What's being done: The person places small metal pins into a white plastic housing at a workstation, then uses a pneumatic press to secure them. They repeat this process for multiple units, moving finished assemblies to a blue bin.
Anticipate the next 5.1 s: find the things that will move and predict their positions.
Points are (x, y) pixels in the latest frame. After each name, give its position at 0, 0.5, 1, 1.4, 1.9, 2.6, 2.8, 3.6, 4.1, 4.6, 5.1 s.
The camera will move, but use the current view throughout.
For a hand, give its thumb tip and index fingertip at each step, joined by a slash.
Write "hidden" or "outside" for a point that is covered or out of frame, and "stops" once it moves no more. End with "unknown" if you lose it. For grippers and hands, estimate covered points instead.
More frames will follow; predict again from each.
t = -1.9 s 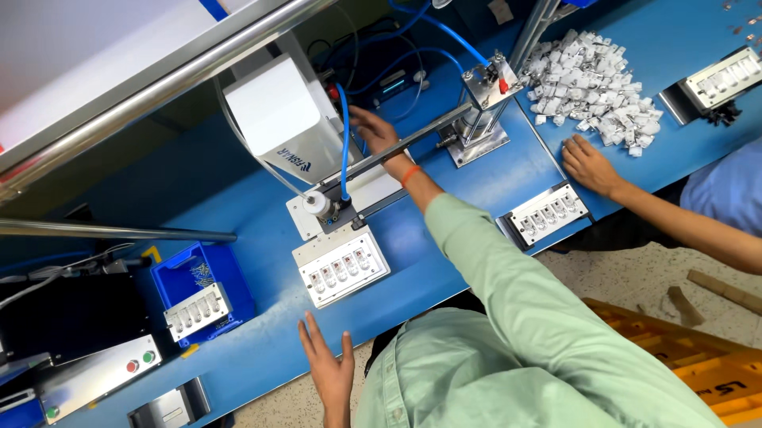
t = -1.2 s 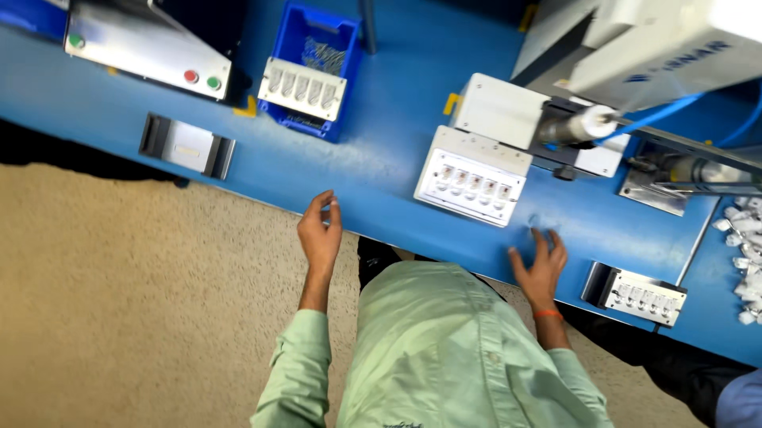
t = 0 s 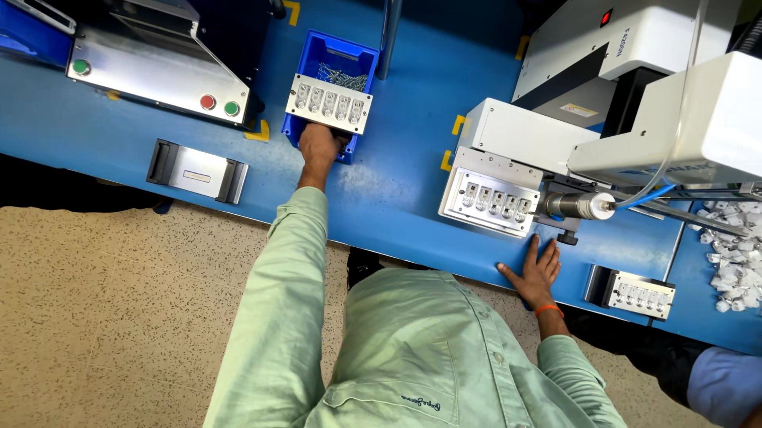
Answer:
handful of small metal pins: hidden hidden (319, 141) (325, 183) (323, 167) (432, 252) (457, 255) (413, 238) (410, 242) (418, 241) (428, 249)
left hand: (344, 141)/(334, 123) (330, 125)/(326, 117) (310, 135)/(311, 130) (315, 173)/(322, 162) (315, 154)/(321, 144) (441, 254)/(448, 232) (464, 260)/(472, 233) (415, 239)/(419, 227) (417, 245)/(415, 232) (424, 244)/(422, 236) (435, 249)/(435, 240)
right hand: (495, 267)/(538, 233) (497, 263)/(539, 231) (496, 264)/(537, 230) (496, 264)/(536, 229) (498, 259)/(539, 223) (472, 271)/(473, 252) (475, 261)/(476, 246) (531, 218)/(535, 211) (505, 209)/(508, 205) (500, 210)/(499, 209) (518, 210)/(519, 204)

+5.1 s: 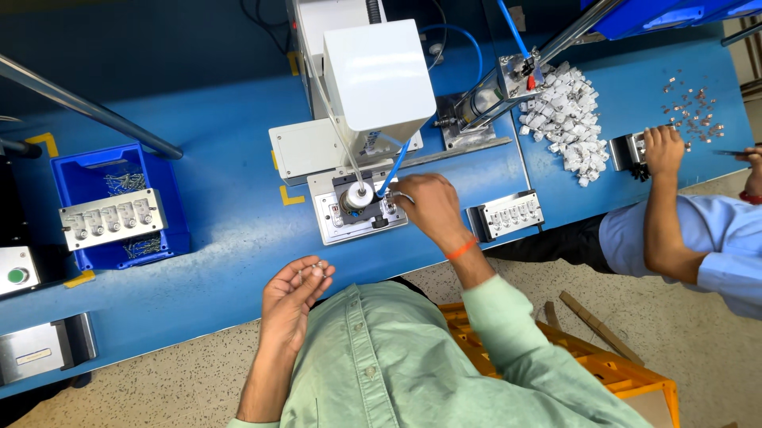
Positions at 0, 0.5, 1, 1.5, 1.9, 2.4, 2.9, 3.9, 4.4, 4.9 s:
handful of small metal pins: (313, 272) (371, 257) (367, 268) (318, 278) (370, 263) (373, 263) (322, 284) hidden hidden (346, 243)
left hand: (318, 270)/(319, 259) (369, 257)/(373, 246) (377, 268)/(383, 257) (329, 280)/(328, 267) (364, 259)/(366, 256) (376, 262)/(378, 255) (324, 280)/(330, 274) (368, 249)/(371, 213) (371, 241)/(369, 202) (347, 243)/(357, 236)
right hand: (391, 199)/(392, 191) (386, 259)/(383, 250) (393, 233)/(389, 230) (384, 201)/(383, 198) (390, 257)/(390, 244) (394, 231)/(394, 221) (387, 205)/(388, 200) (378, 200)/(377, 189) (379, 212)/(381, 205) (384, 198)/(384, 192)

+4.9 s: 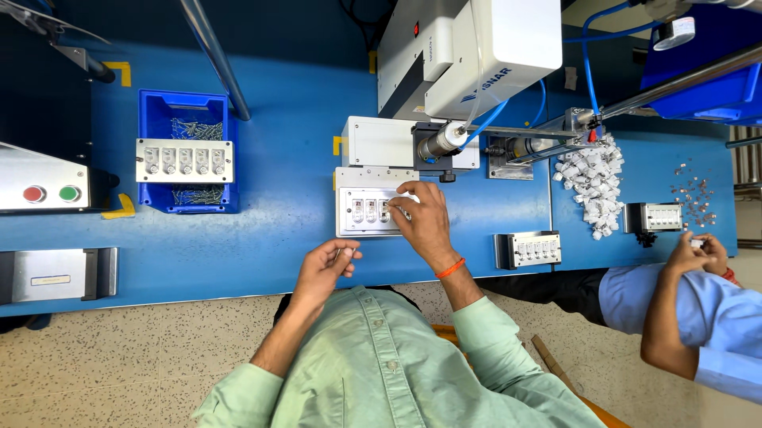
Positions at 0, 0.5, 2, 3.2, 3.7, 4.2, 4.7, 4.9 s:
handful of small metal pins: (348, 251) (353, 253) (349, 248) (362, 244) hidden hidden hidden hidden
left hand: (350, 251)/(359, 246) (352, 252)/(355, 241) (350, 250)/(354, 245) (362, 242)/(370, 243) (340, 234)/(347, 226) (323, 241)/(331, 234) (281, 260)/(289, 252) (265, 251)/(272, 244)
right hand: (390, 210)/(391, 204) (383, 226)/(382, 213) (385, 211)/(387, 203) (372, 247)/(368, 233) (369, 214)/(367, 206) (370, 228)/(375, 185) (395, 228)/(391, 182) (395, 227)/(391, 182)

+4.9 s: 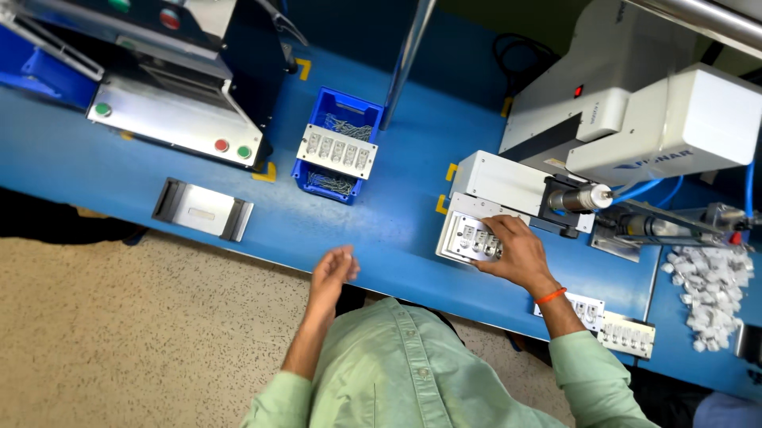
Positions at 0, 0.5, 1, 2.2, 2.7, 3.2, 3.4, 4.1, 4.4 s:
five-slot metal fixture plate with white housings: (480, 240) (484, 239) (489, 242) (362, 129) (383, 131) stops
five-slot metal fixture plate with white housings: (337, 151) (344, 138) (394, 95) stops
five-slot metal fixture plate with white housings: (574, 311) (574, 311) (574, 311) (574, 311) (574, 311) (530, 246) (534, 246) (484, 207) (521, 225)
left hand: (349, 251)/(354, 247) (334, 148)/(340, 150) (341, 139)/(337, 142) (312, 275)/(310, 267) (296, 255)/(293, 246) (353, 237)/(350, 224) (398, 249)/(385, 221) (400, 263)/(395, 223) (388, 265)/(365, 231)
right hand: (476, 263)/(484, 219) (480, 267)/(486, 224) (481, 268)/(487, 227) (350, 159)/(355, 121) (496, 255)/(498, 254) (507, 263)/(501, 233) (498, 275)/(503, 235) (453, 248)/(468, 202) (489, 137)/(496, 120)

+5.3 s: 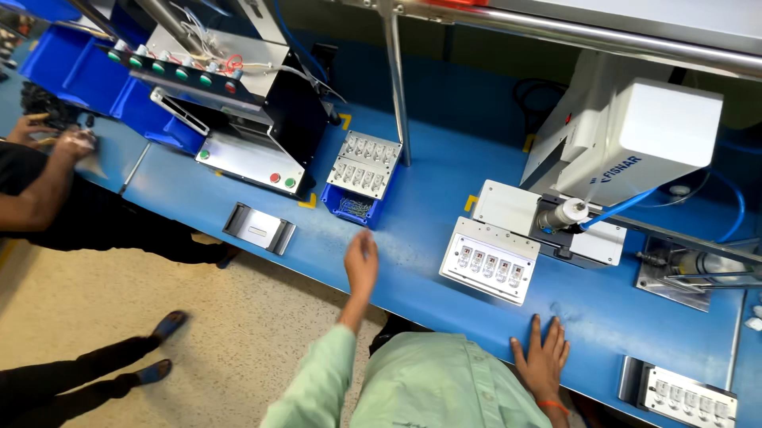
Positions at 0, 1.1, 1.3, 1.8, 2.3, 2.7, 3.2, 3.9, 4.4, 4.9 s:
handful of small metal pins: hidden hidden (359, 231) (378, 275) (411, 292) (382, 281) (366, 253) (346, 220) (342, 231) (348, 280)
left hand: (373, 241)/(370, 232) (368, 213)/(367, 208) (358, 217)/(362, 214) (375, 265)/(384, 261) (406, 282)/(408, 280) (380, 265)/(384, 267) (369, 243)/(359, 241) (351, 214)/(349, 219) (350, 224)/(352, 224) (358, 276)/(362, 277)
right hand: (511, 337)/(539, 311) (491, 363)/(534, 338) (491, 362)/(534, 337) (501, 357)/(539, 332) (507, 353)/(540, 325) (516, 354)/(549, 321) (524, 361)/(556, 323) (487, 356)/(526, 326) (446, 355)/(467, 340) (362, 277)/(365, 264)

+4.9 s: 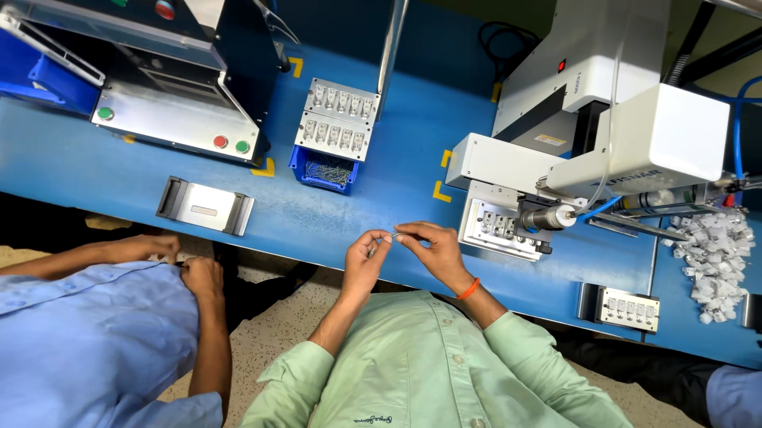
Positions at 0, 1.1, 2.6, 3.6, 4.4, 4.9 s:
handful of small metal pins: (376, 245) (399, 249) (409, 256) (448, 257) (439, 246) (435, 252)
left hand: (388, 238)/(391, 238) (399, 245)/(406, 258) (413, 252)/(414, 247) (452, 259)/(452, 255) (437, 244)/(440, 242) (435, 251)/(438, 246)
right hand: (399, 239)/(397, 224) (410, 244)/(406, 237) (459, 196)/(457, 194) (484, 237)/(482, 227) (489, 231)/(489, 225) (471, 203)/(473, 197)

